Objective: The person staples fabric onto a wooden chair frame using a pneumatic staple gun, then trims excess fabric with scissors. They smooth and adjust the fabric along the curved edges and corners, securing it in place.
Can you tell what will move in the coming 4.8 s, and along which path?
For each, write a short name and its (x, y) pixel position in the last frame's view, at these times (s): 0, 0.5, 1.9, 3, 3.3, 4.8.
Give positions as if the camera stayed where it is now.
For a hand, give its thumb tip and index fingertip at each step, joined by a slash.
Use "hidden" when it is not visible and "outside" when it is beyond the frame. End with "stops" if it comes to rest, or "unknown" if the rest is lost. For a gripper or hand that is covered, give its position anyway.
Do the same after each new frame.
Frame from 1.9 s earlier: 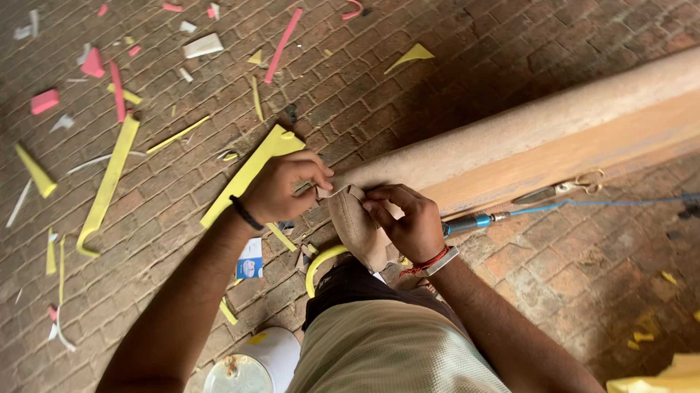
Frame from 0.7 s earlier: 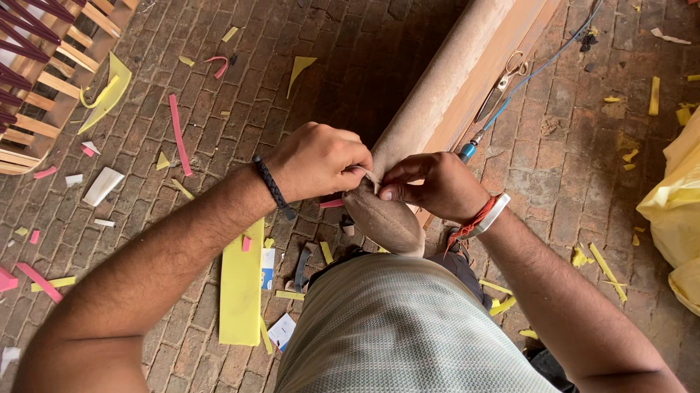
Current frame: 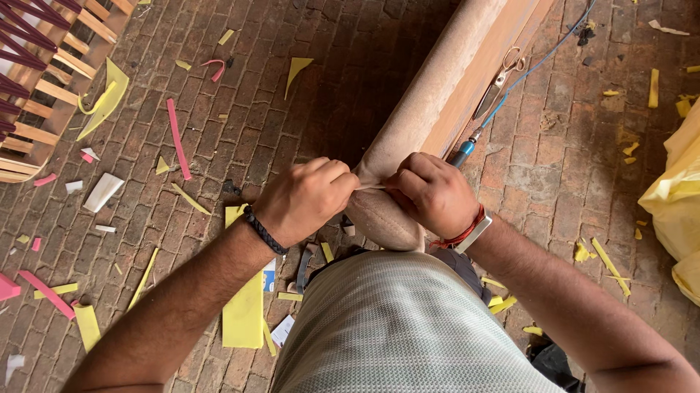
blue pneumatic staple gun: (463, 154) (463, 154) (463, 154) (463, 154) (463, 154) (406, 184)
beige upholstery fabric: (378, 199) (377, 204) (375, 178) (365, 190) (367, 188) (364, 194)
left hand: (348, 188)/(347, 183) (344, 201)/(341, 198) (350, 176)/(344, 176) (363, 179)/(333, 154) (360, 178)/(326, 147) (349, 175)/(314, 147)
right hand: (387, 191)/(397, 184) (399, 201)/(394, 185) (382, 161)/(386, 155) (382, 190)/(374, 183) (378, 190)/(372, 181) (415, 201)/(400, 180)

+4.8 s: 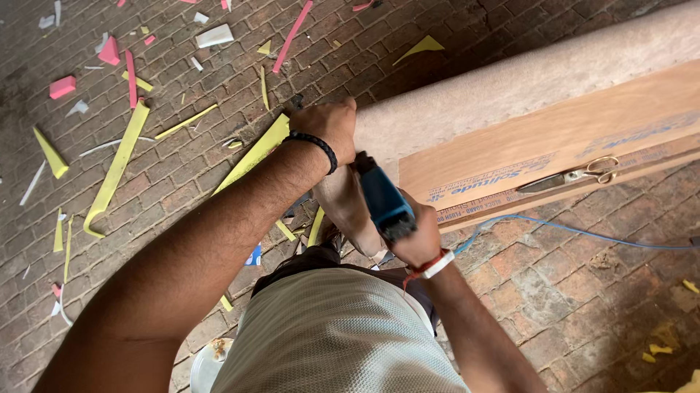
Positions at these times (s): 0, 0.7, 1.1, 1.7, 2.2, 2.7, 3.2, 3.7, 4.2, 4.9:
blue pneumatic staple gun: (384, 200) (382, 208) (382, 213) (417, 226) (406, 220) (405, 219) (398, 224) (398, 223) (368, 213) (368, 213)
beige upholstery fabric: (346, 180) (348, 180) (348, 181) (357, 182) (357, 182) (357, 182) (357, 182) (357, 182) (323, 147) (316, 157)
left hand: (346, 156)/(339, 112) (346, 155)/(340, 115) (348, 157)/(343, 113) (349, 157)/(346, 118) (350, 155)/(342, 113) (351, 153)/(345, 115) (350, 153)/(348, 112) (367, 153)/(352, 110) (312, 145)/(330, 122) (324, 144)/(337, 141)
right hand: (381, 220)/(384, 194) (378, 228)/(382, 205) (382, 234)/(386, 210) (422, 246)/(421, 229) (410, 221)/(401, 209) (410, 214)/(408, 203) (409, 220)/(397, 211) (399, 223)/(405, 202) (345, 153)/(349, 129) (317, 171)/(324, 153)

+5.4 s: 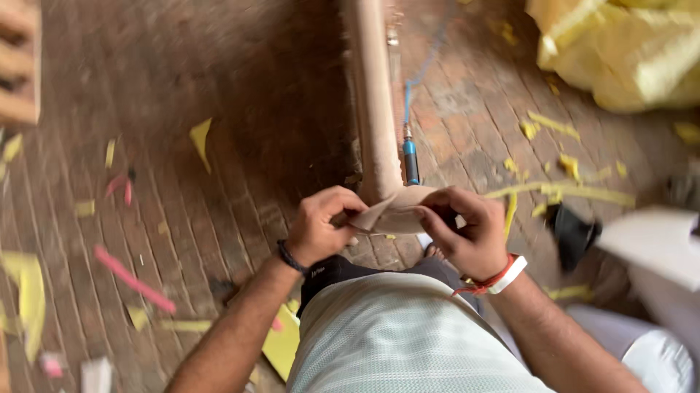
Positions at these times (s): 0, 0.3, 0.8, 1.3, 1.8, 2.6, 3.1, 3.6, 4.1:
brass-handled scissors: (392, 38) (392, 38) (392, 38) (392, 38) (392, 38) (392, 38) (403, 2) (406, 15) (417, 59)
beige upholstery fabric: (388, 213) (394, 235) (411, 263) (397, 262) (396, 284) stops
left hand: (366, 218)/(364, 208) (377, 244)/(379, 233) (365, 288)/(389, 281) (353, 228)/(366, 236) (389, 93)/(403, 96) (387, 44)/(385, 48) (394, 49)/(390, 55) (433, 21)/(452, 14) (479, 173)/(487, 178)
right hand: (421, 208)/(427, 205) (400, 266)/(394, 268) (381, 276)/(399, 270) (442, 295)/(453, 298) (420, 170)/(435, 170) (390, 65)/(400, 55) (387, 61)/(395, 69) (419, 64)/(418, 56) (479, 194)/(501, 190)

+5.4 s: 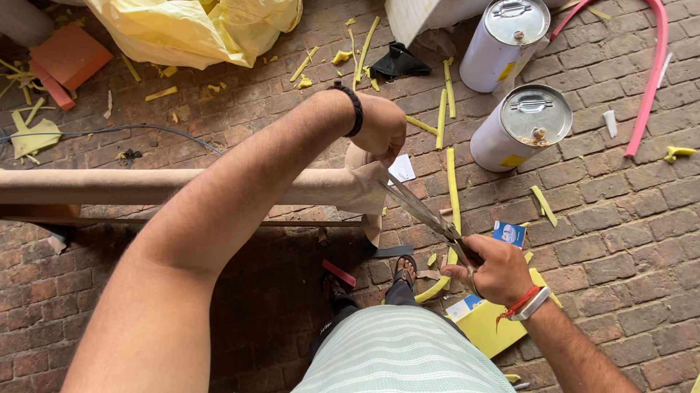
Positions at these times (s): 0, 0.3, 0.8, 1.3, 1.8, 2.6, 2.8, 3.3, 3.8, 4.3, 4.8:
brass-handled scissors: (443, 226) (430, 211) (454, 195) (388, 106) (284, 147) (245, 193) stops
beige upholstery fabric: (366, 186) (364, 187) (368, 179) (368, 179) (368, 179) (368, 179) (368, 179) (368, 179) (368, 179) (368, 211) (352, 238)
left hand: (380, 161)/(384, 163) (385, 162)/(387, 168) (376, 105)/(368, 104) (213, 133)/(206, 118) (159, 147)/(155, 150) (145, 135)/(145, 148) (145, 134)/(145, 146) (149, 134)/(152, 143) (311, 174)/(317, 170) (349, 200)/(360, 193) (348, 233)/(359, 221)
right hand: (441, 274)/(468, 261) (431, 257)/(466, 243) (450, 231)/(468, 235) (384, 135)/(397, 143) (272, 149)/(289, 140) (238, 181)/(247, 178) (239, 179)/(241, 180) (241, 169)/(237, 165) (381, 125)/(388, 123) (379, 219)/(387, 221) (333, 241)/(361, 240)

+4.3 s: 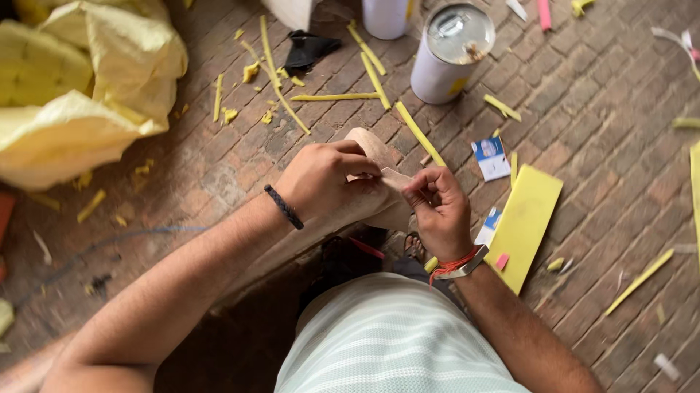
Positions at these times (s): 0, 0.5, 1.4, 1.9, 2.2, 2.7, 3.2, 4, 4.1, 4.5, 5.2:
beige upholstery fabric: (389, 188) (392, 223) (393, 230) (387, 228) (392, 231) (378, 173) (374, 186) (391, 221) (387, 223) (376, 201) (361, 173)
left hand: (372, 187)/(378, 174) (387, 221)/(390, 202) (394, 228)/(395, 214) (388, 241)/(400, 204) (401, 232)/(399, 210) (387, 188)/(344, 125) (375, 188)/(385, 176) (391, 229)/(392, 213) (391, 232)/(392, 211) (384, 223)/(398, 181) (380, 194)/(321, 123)
right hand: (406, 189)/(415, 187) (379, 237)/(408, 219) (390, 245)/(419, 224) (404, 232)/(407, 233) (408, 228)/(414, 228) (396, 184)/(402, 176) (389, 211)/(398, 188) (380, 228)/(386, 226) (381, 229)/(382, 226) (386, 217)/(385, 215) (380, 190)/(382, 182)

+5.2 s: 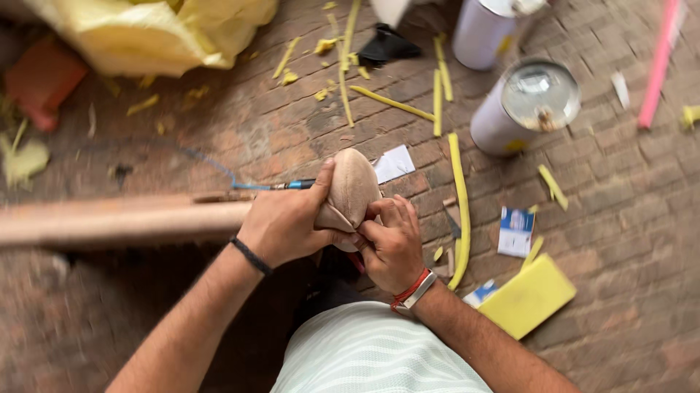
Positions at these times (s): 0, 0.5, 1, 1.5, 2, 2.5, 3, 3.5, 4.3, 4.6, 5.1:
blue pneumatic staple gun: (301, 184) (301, 184) (301, 184) (308, 164) (405, 109) (393, 264) (379, 253) (373, 259) (368, 265) (403, 247) (396, 242)
beige upholstery fabric: (346, 212) (322, 188) (279, 180) (271, 201) (312, 192) (333, 197) (347, 191) (352, 200) (349, 217) (350, 250) (352, 248)
left hand: (347, 244)/(326, 153) (338, 225)/(301, 142) (295, 220)/(264, 185) (287, 221)/(257, 198) (331, 216)/(301, 186) (349, 213)/(315, 187) (345, 198)/(328, 185) (350, 209)/(334, 194) (349, 215)/(333, 208) (347, 241)/(368, 243) (355, 250)/(366, 230)
right hand: (352, 238)/(358, 231) (372, 180)/(363, 178) (272, 161)/(267, 179) (293, 150)/(291, 168) (400, 138)/(408, 128) (416, 280)/(394, 248) (407, 279)/(386, 245) (371, 287)/(378, 256) (353, 282)/(382, 259) (365, 263)/(374, 257) (352, 247)/(380, 242)

